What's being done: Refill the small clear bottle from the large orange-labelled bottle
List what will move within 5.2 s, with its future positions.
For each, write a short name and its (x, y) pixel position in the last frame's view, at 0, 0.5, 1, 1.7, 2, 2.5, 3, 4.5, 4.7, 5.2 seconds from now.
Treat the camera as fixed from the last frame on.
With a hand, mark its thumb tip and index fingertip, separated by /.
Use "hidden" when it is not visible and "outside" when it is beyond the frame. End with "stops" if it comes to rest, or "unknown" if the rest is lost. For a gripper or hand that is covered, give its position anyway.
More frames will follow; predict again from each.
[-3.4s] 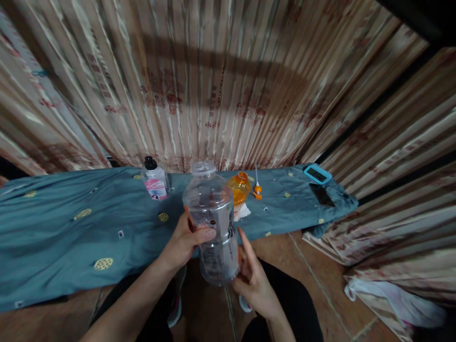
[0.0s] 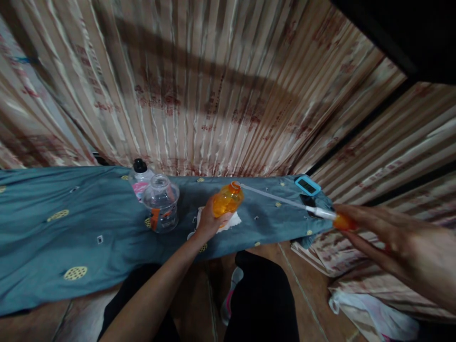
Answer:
orange pump head with tube: (338, 220) (273, 196) (233, 181) (239, 178) (238, 178) (240, 178) (238, 175) (245, 175) stops
right hand: (350, 239)/(331, 214) (248, 181)/(252, 187) (244, 188)/(233, 175) (237, 191)/(233, 181) (237, 192)/(233, 183) (230, 189)/(239, 180) (233, 190)/(236, 181) (238, 187)/(240, 182) (235, 188)/(235, 183) (238, 195)/(234, 182)

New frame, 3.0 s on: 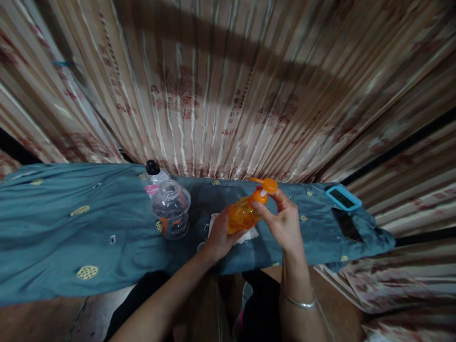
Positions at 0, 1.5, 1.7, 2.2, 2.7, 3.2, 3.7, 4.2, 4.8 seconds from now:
orange pump head with tube: (265, 190) (275, 189) (268, 190) (270, 192) (266, 191) (269, 191) (266, 192) (270, 194) (266, 196)
right hand: (253, 203)/(257, 190) (260, 200)/(263, 192) (256, 201)/(257, 193) (260, 209)/(256, 193) (250, 202)/(260, 194) (257, 208)/(258, 190) (257, 209)/(254, 192) (260, 210)/(258, 193) (259, 215)/(256, 195)

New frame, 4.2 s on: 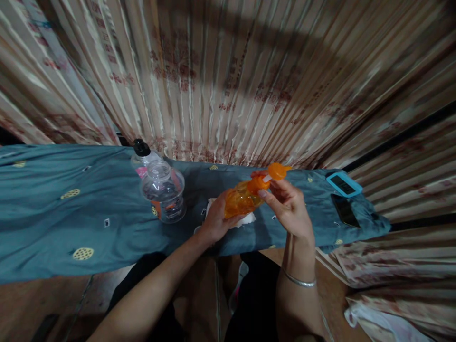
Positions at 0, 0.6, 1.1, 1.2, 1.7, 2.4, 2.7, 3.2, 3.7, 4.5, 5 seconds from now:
orange pump head with tube: (269, 177) (265, 180) (265, 178) (265, 177) (264, 178) (261, 175) (262, 176) (261, 174) (261, 173) (263, 173) (254, 168)
right hand: (257, 194)/(256, 176) (257, 200)/(254, 179) (255, 195)/(254, 180) (253, 194)/(255, 180) (258, 195)/(254, 182) (247, 189)/(259, 178) (249, 188)/(252, 179) (250, 187)/(255, 179) (249, 187)/(257, 178) (249, 186)/(249, 181) (257, 189)/(256, 184)

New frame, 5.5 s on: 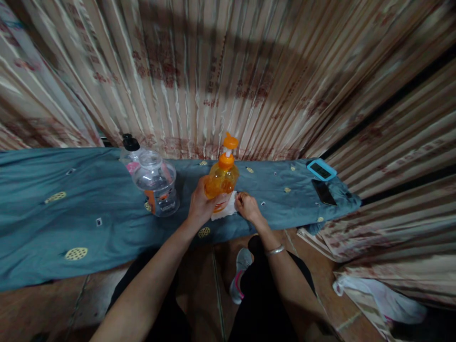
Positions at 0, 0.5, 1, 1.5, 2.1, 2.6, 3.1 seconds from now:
orange soap bottle: (221, 182) (223, 183) (228, 197) (228, 187) (229, 185) (231, 181) (228, 185)
orange pump head with tube: (229, 150) (226, 149) (243, 151) (248, 154) (248, 154) (247, 154) (249, 157)
white paper tissue: (226, 206) (249, 192) (225, 179) (228, 177) (227, 178) (226, 179) (233, 177)
left hand: (225, 193)/(212, 178) (228, 192)/(216, 180) (233, 196)/(224, 184) (235, 198)/(225, 182) (231, 201)/(227, 181) stops
right hand: (233, 196)/(234, 195) (265, 176)/(260, 180) (238, 173)/(242, 162) (235, 160)/(237, 164) (231, 166)/(238, 164) (231, 169)/(237, 162) (226, 157)/(229, 159)

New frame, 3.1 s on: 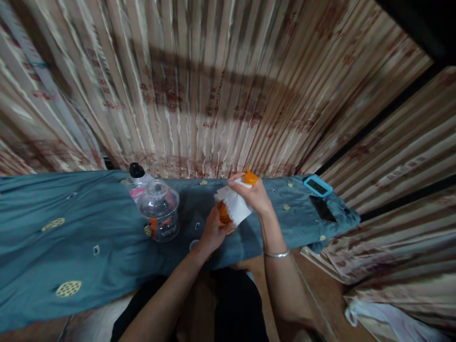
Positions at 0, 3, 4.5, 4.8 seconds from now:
orange soap bottle: (230, 206) (216, 194) (241, 208) (244, 208)
orange pump head with tube: (249, 179) (227, 163) (252, 180) (258, 181)
white paper tissue: (236, 202) (229, 231) (249, 215) (243, 227)
left hand: (234, 222)/(227, 204) (223, 208)/(208, 191) (235, 239)/(233, 207) (237, 238)/(235, 208)
right hand: (228, 181)/(231, 183) (222, 221)/(226, 211) (231, 217)/(232, 211) (227, 230)/(229, 223)

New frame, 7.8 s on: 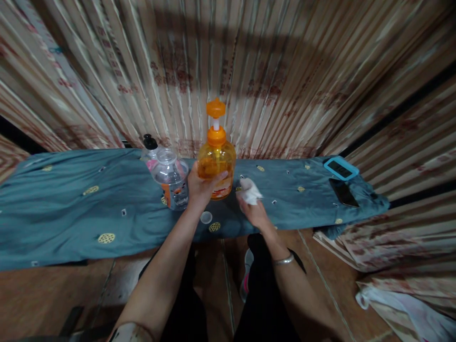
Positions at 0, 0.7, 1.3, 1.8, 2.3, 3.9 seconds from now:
orange soap bottle: (217, 167) (240, 171) (261, 168) (269, 160) stops
orange pump head with tube: (216, 120) (250, 142) (276, 136) (288, 133) stops
white paper tissue: (249, 192) (231, 208) stops
left hand: (226, 172)/(211, 163) (248, 179)/(233, 171) (256, 194)/(247, 173) (235, 207)/(234, 193) (217, 201)/(217, 216) unknown
right hand: (240, 196)/(241, 192) (228, 191)/(246, 175) (254, 175)/(262, 170) (262, 168)/(270, 165) (261, 170)/(274, 163) (201, 219)/(203, 208)

